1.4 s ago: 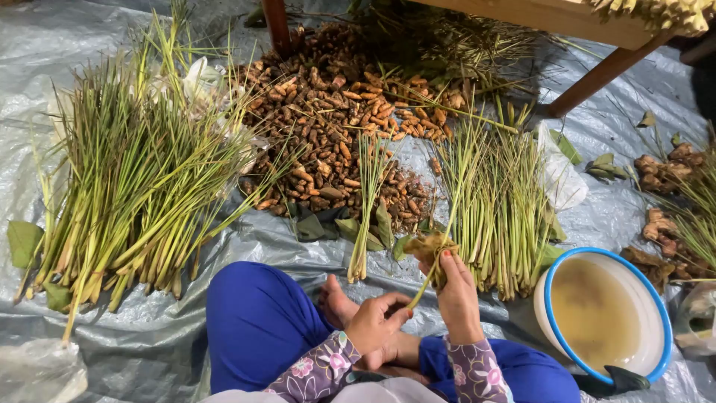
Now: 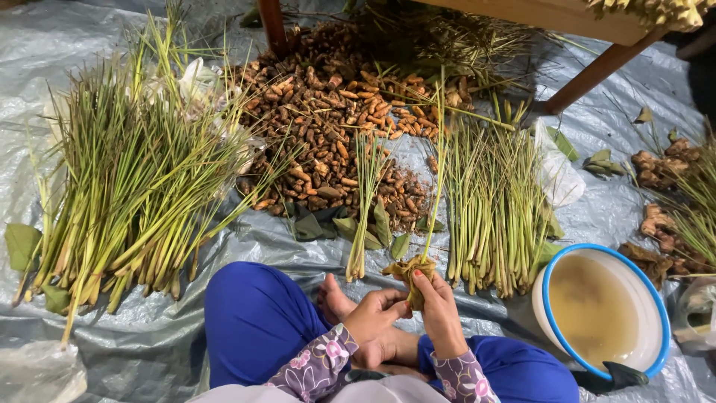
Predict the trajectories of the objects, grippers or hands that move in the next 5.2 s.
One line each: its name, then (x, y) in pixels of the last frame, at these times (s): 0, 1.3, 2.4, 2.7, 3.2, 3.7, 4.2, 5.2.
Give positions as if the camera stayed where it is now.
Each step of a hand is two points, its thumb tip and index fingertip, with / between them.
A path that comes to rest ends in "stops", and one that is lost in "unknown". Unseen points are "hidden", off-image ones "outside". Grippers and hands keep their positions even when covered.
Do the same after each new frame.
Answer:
yellow-brown wiping cloth: (413, 275) (417, 268) (412, 262) (413, 259) (411, 260) (418, 252) (420, 248) (445, 226)
thin lemongrass stalk: (436, 199) (436, 236) (415, 264) (414, 266) (406, 280) (400, 285) (396, 291) (391, 303)
left hand: (410, 305)/(418, 299) (406, 312)/(408, 319) (397, 309)/(399, 309) (393, 312)/(397, 312) (394, 302)/(399, 300) (387, 311)/(393, 309) (385, 315)/(391, 313) (378, 324)/(384, 322)
right hand: (416, 272)/(405, 268) (421, 264)/(416, 263) (416, 257)/(404, 257) (416, 254)/(407, 252) (415, 256)/(406, 253) (423, 248)/(415, 245) (425, 243)/(419, 242) (451, 224)/(442, 222)

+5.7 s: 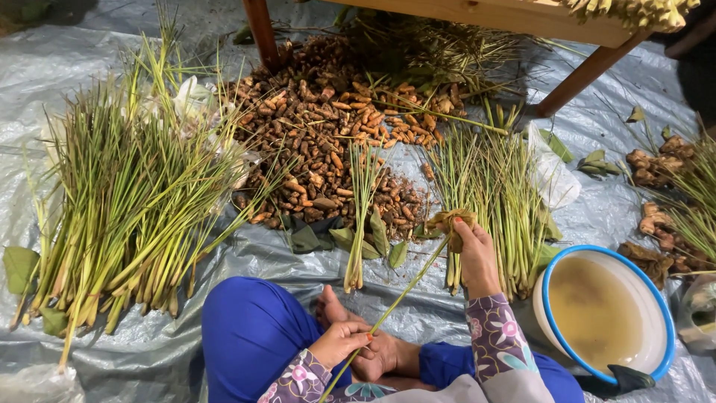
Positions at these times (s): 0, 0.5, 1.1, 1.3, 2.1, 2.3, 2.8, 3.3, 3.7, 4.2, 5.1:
yellow-brown wiping cloth: (452, 224) (463, 209) (481, 265) (464, 290) (450, 290) (468, 289) (506, 292) (502, 289) (495, 291) (474, 291) (431, 292)
thin lemongrass stalk: (384, 317) (377, 313) (350, 209) (349, 203) (360, 208) (363, 203) hidden hidden hidden hidden hidden
leafy lemongrass stalk: hidden hidden hidden hidden hidden hidden hidden (454, 217) (456, 212) (463, 203) (465, 225)
left hand: (372, 335)/(377, 334) (365, 328)/(371, 329) (345, 237)/(351, 228) (348, 225)/(351, 216) (356, 228)/(352, 217) (376, 225)/(369, 211) (445, 274)/(440, 276) (453, 279)/(447, 274) (459, 274)/(459, 273) (434, 281)/(433, 278) (427, 305)/(429, 295)
right hand: (457, 220)/(446, 221) (469, 207)/(458, 206) (477, 266)/(469, 267) (462, 292)/(458, 294) (452, 290)/(448, 299) (472, 289)/(467, 291) (508, 295)/(503, 291) (502, 292)/(499, 286) (500, 293)/(496, 286) (482, 294)/(479, 288) (433, 289)/(429, 285)

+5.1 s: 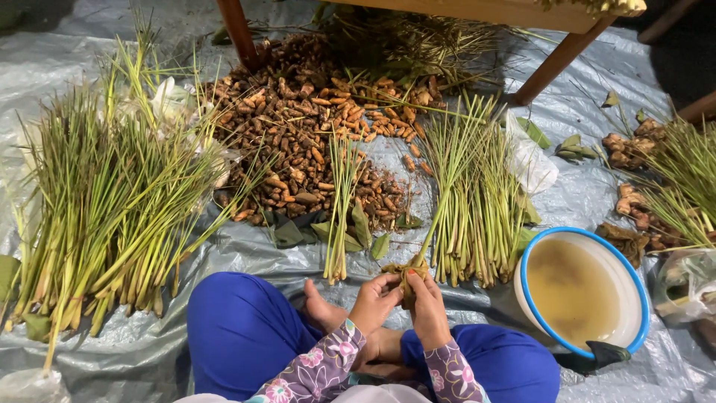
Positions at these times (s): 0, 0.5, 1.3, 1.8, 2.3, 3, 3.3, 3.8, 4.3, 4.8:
leafy lemongrass stalk: (439, 210) (439, 210) (435, 211) (438, 224) (432, 233) (430, 241) (429, 244) (422, 249) (419, 259) (415, 264)
left hand: (405, 290)/(406, 280) (409, 301)/(410, 288) (408, 297)/(403, 294) (413, 313)/(403, 304) (411, 301)/(415, 300) (406, 318)/(404, 315) (404, 321)/(402, 320) (405, 296)/(406, 295) (396, 308)/(397, 310) (399, 300)/(405, 295)

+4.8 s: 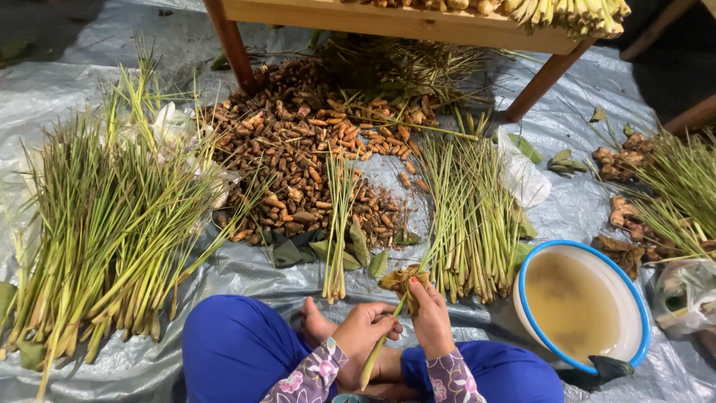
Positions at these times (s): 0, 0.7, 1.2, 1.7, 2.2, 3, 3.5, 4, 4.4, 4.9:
leafy lemongrass stalk: (413, 282) (406, 292) (409, 294) (400, 298) (396, 302) (393, 307) (394, 306) (394, 307) (390, 310) (389, 313)
left hand: (398, 318)/(404, 313) (390, 327)/(397, 322) (390, 331)/(394, 332) (403, 308)/(409, 304) (392, 311)/(399, 310) (386, 318)/(393, 320) (385, 321)/(394, 320) (385, 323)/(392, 322) (397, 312)/(400, 307) (394, 305)/(403, 305)
right hand: (410, 280)/(406, 280) (413, 280)/(409, 278) (420, 277)/(417, 277) (411, 279)/(409, 284) (411, 277)/(406, 280) (415, 273)/(410, 272) (418, 271)/(416, 271) (422, 269)/(418, 268) (417, 271)/(414, 271) (417, 274)/(414, 274)

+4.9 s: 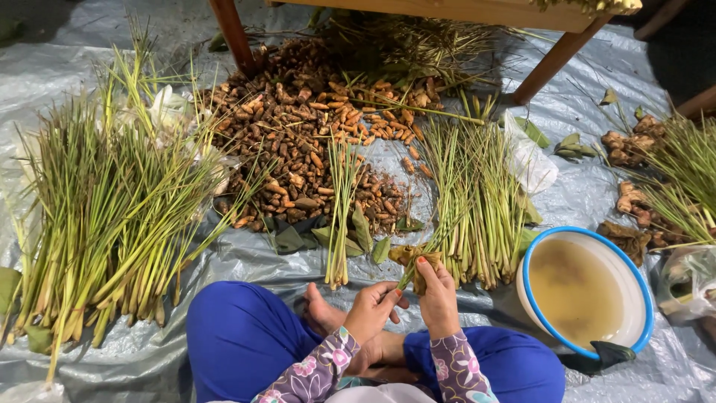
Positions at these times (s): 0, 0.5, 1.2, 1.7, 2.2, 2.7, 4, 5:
yellow-brown wiping cloth: (414, 260) (415, 261) (426, 253) (427, 248) (427, 247) (430, 245) (438, 223) (471, 233)
leafy lemongrass stalk: (393, 299) (390, 302) (386, 307) (384, 306) (375, 306) (370, 312) (367, 304) (354, 288)
left hand: (398, 291)/(407, 292) (396, 296)/(404, 295) (391, 302)/(400, 302) (391, 301)/(397, 301) (386, 299)/(392, 299) (378, 307)/(383, 310) (375, 299)/(381, 300) (367, 275)/(371, 270)
right hand: (422, 260)/(418, 261) (421, 259)/(420, 261) (432, 249)/(429, 249) (432, 244)/(429, 246) (433, 245)/(430, 244) (437, 244)/(435, 243) (446, 219)/(439, 219) (484, 238)/(478, 224)

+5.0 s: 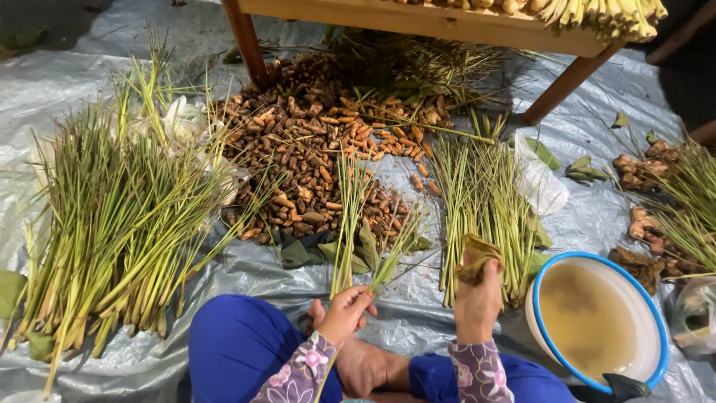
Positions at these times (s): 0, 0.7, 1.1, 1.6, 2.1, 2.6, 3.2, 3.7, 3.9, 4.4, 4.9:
yellow-brown wiping cloth: (479, 256) (505, 256) (422, 280) (410, 288) (421, 282) (435, 271) (447, 258) (451, 256) (453, 255) (466, 249) (477, 251)
leafy lemongrass stalk: (357, 308) (360, 312) (369, 312) (378, 314) (375, 317) (373, 322) (371, 324) (370, 326) (369, 328) (368, 328) (363, 315)
left hand: (371, 295)/(375, 289) (371, 290)/(383, 289) (387, 290)/(384, 284) (398, 300)/(395, 300) (394, 303)/(390, 306) (390, 308)/(384, 311) (386, 312)/(380, 314) (386, 315)/(380, 316) (385, 316)/(379, 318) (383, 316)/(378, 318) (377, 299)/(374, 299)
right hand: (493, 262)/(486, 248) (521, 265)/(518, 243) (431, 289)/(415, 298) (406, 282)/(402, 287) (415, 275)/(410, 281) (432, 264)/(425, 266) (444, 251)/(439, 254) (449, 249)/(445, 252) (453, 249)/(446, 250) (469, 241)/(460, 242) (485, 245)/(477, 237)

